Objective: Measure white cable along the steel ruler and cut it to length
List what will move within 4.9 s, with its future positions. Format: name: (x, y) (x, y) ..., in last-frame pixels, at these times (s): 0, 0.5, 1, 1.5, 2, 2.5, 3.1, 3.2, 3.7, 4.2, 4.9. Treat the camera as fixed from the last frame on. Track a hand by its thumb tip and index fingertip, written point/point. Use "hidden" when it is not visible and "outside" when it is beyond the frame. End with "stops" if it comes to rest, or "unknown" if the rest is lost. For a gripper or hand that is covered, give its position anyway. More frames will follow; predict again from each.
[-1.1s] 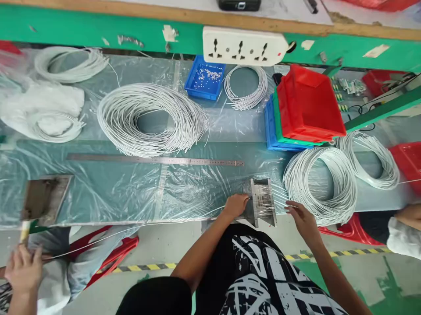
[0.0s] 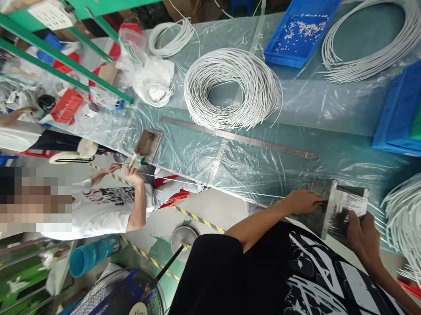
white cable length: (207, 186) (201, 168) (203, 168) (213, 177) (214, 176) (219, 144) (226, 126) (226, 125) (230, 126) (226, 134) (229, 125)
long steel ruler: (227, 136) (227, 136) (227, 136) (227, 136) (227, 136) (227, 136) (226, 127) (226, 127) (228, 129) (227, 135) (228, 128)
left hand: (316, 204)/(322, 204) (315, 201)/(315, 204) (314, 203)/(316, 203) (317, 205)/(314, 203) (299, 193)/(301, 195) (291, 176)/(292, 177) (294, 150)/(294, 154) (294, 150)/(294, 153) (294, 150)/(298, 152) (295, 156)/(297, 157) (297, 150)/(302, 153)
right hand: (350, 209)/(354, 212) (348, 207)/(350, 205) (349, 208)/(350, 209) (355, 215)/(367, 202) (308, 193)/(303, 196) (304, 172)/(299, 176) (316, 152)/(309, 150) (318, 151)/(310, 147) (313, 153)/(308, 147) (308, 160)/(305, 155) (313, 153)/(309, 147)

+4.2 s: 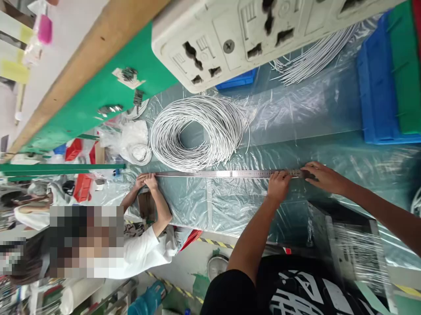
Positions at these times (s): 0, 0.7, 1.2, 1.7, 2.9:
white cable length: (210, 178) (209, 171) (208, 172) (231, 172) (246, 183)
long steel ruler: (214, 174) (209, 170) (209, 169) (216, 168) (216, 165)
left hand: (288, 179)/(292, 177) (289, 172)/(296, 171) (291, 173)/(297, 171) (294, 173)/(301, 170) (297, 173)/(301, 173)

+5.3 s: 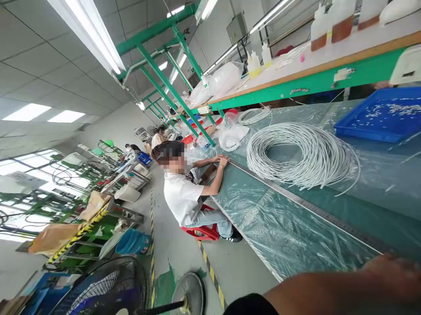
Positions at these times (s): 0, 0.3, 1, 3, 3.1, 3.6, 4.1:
white cable length: hidden (280, 182) (288, 176) (303, 191) (308, 194) (322, 193) (313, 194)
long steel ruler: hidden (283, 181) (292, 177) (318, 195) (324, 197) (341, 196) (322, 197)

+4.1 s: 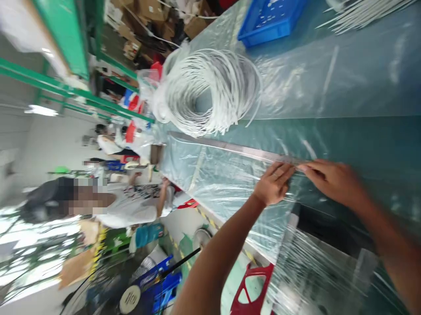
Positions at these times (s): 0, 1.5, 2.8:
white cable length: (214, 147) (218, 145) (198, 153)
long steel ruler: (222, 145) (223, 142) (198, 147)
left hand: (285, 183)/(295, 169) (281, 178)/(295, 164) (262, 181)/(270, 166)

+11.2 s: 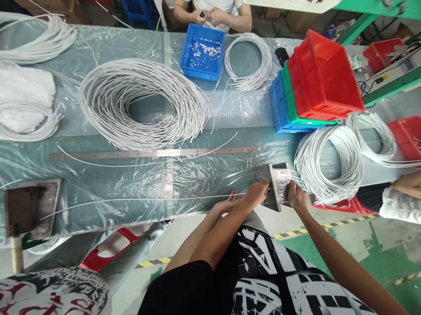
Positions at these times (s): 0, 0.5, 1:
white cable length: (146, 199) (148, 201) (154, 200)

